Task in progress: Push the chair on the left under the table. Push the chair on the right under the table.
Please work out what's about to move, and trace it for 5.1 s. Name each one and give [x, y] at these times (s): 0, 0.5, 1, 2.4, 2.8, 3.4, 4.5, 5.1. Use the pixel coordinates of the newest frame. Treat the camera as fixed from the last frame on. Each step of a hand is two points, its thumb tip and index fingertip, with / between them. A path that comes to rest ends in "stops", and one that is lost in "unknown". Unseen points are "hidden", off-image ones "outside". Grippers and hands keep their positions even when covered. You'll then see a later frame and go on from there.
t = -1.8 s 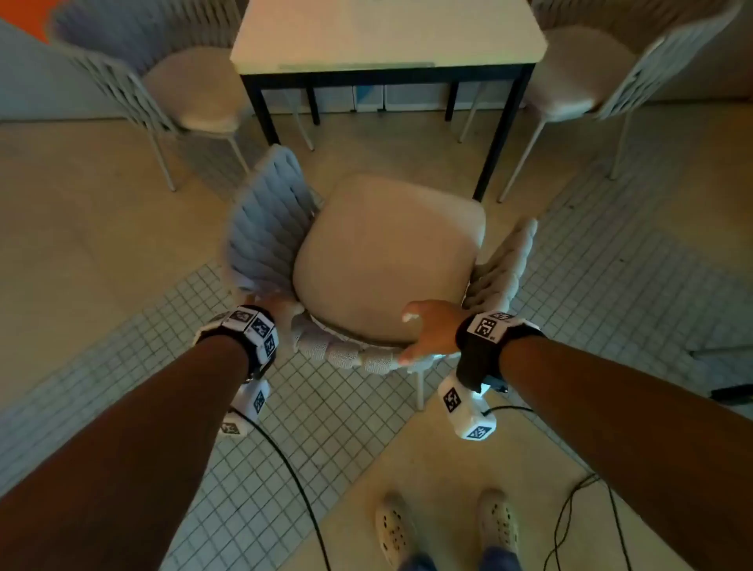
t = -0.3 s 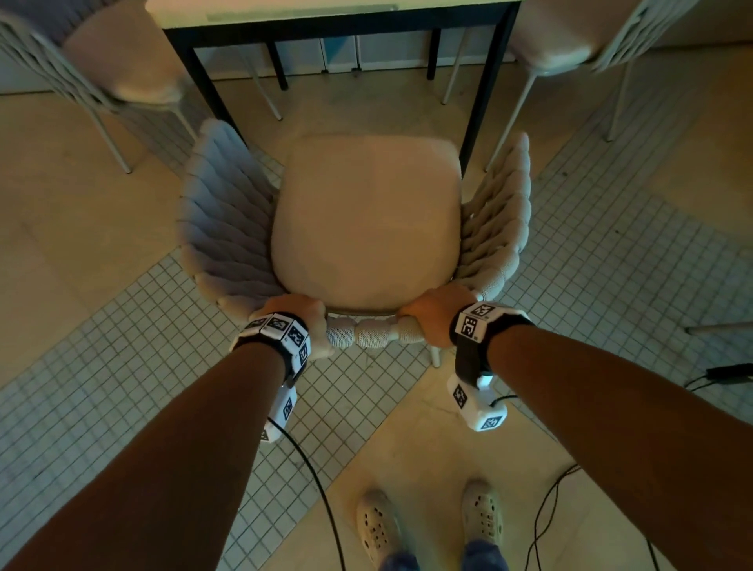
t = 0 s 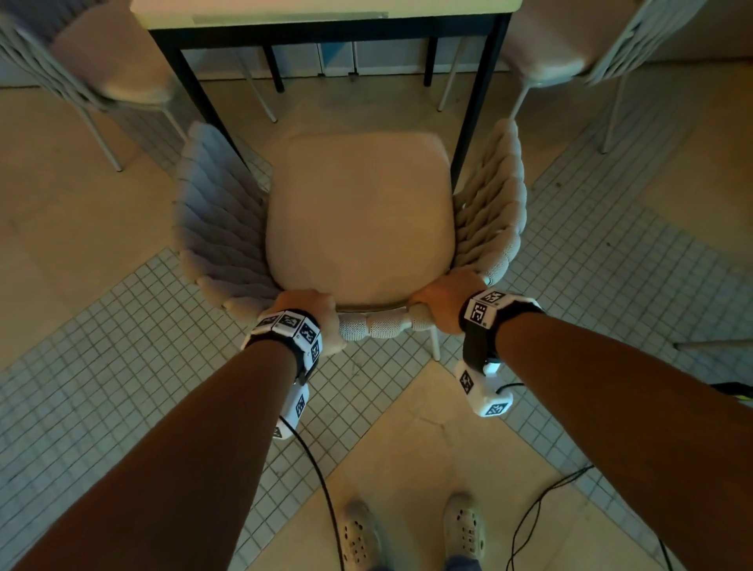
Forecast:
woven-back chair with beige cushion: [359, 230] [359, 225] [355, 223] [358, 223] [355, 222] [323, 237] stops
left hand: [345, 341]/[327, 327] [335, 334]/[326, 319] [322, 327]/[313, 312] [328, 326]/[318, 317] [329, 327]/[323, 309] unknown
right hand: [419, 316]/[409, 316] [422, 307]/[411, 305] [409, 307]/[397, 301] [417, 303]/[402, 301] [427, 303]/[407, 297] unknown

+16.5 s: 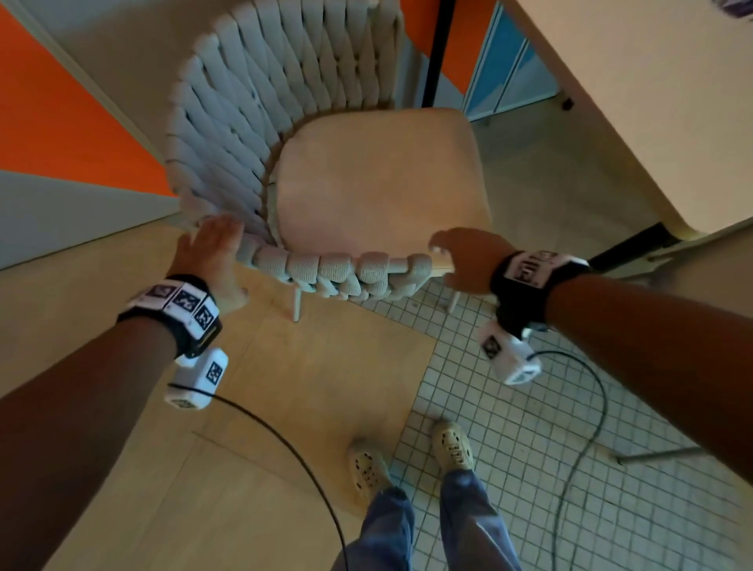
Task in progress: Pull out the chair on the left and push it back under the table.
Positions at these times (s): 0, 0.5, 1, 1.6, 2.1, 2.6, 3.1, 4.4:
woven-back chair with beige cushion: [347, 182] [354, 185] [357, 190] [353, 193] [352, 199] [342, 184] stops
left hand: [243, 295]/[234, 221] [260, 266]/[263, 249] [273, 286]/[254, 262] [335, 310]/[316, 289] [333, 310]/[329, 302] [297, 288]/[295, 277] [297, 288]/[296, 278] [211, 226]/[161, 210]
right hand: [446, 274]/[432, 246] [367, 280]/[360, 265] [362, 270]/[355, 270] [423, 272]/[410, 278] [435, 271]/[424, 276] [397, 261]/[383, 261] [397, 260]/[384, 263] [402, 256]/[382, 257]

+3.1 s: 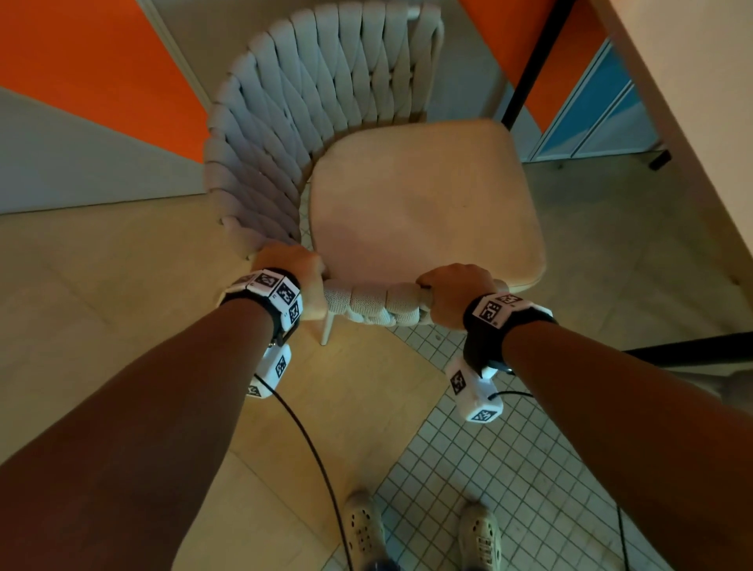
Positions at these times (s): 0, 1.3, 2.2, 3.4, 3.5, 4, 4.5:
woven-back chair with beige cushion: [392, 200] [390, 196] [388, 191] [480, 191] [487, 190] [530, 189] [543, 186]
left hand: [314, 301]/[316, 290] [246, 216]/[201, 189] [246, 218]/[200, 184] [348, 207]/[312, 190] [357, 207]/[321, 188] [416, 207]/[380, 186] [444, 199]/[408, 181]
right hand: [429, 298]/[414, 297] [435, 295]/[413, 290] [375, 299]/[365, 293] [490, 294]/[478, 289] [498, 293]/[487, 288] [566, 295]/[555, 292] [591, 282]/[585, 281]

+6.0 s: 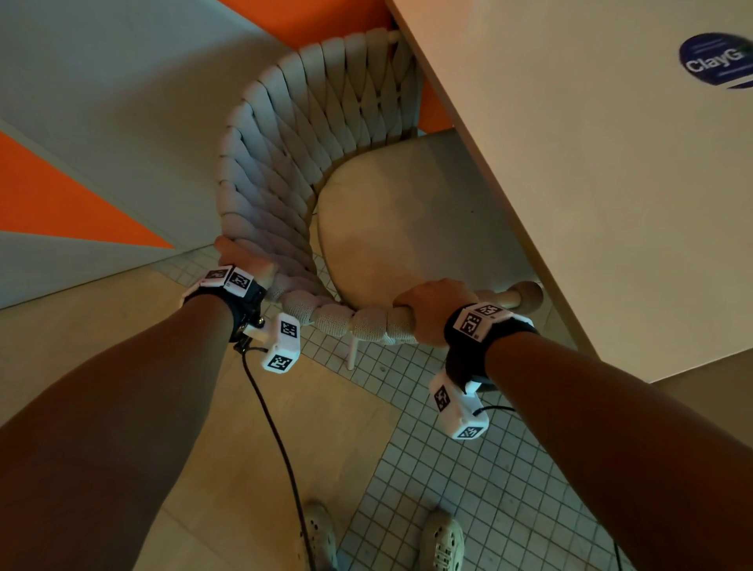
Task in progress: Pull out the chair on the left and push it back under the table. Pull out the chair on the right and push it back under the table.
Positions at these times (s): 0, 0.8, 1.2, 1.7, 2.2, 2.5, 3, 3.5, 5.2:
woven-back chair with beige cushion: [382, 221] [385, 221] [386, 219] [366, 235] stops
left hand: [272, 269]/[230, 246] [277, 277]/[233, 255] [273, 274]/[229, 251] [290, 482]/[280, 459] [399, 543]/[402, 511] outside/[621, 558] outside outside outside
right hand: [404, 324]/[397, 325] [409, 331]/[403, 329] [412, 329]/[406, 328] [478, 419]/[459, 370] outside outside outside outside outside

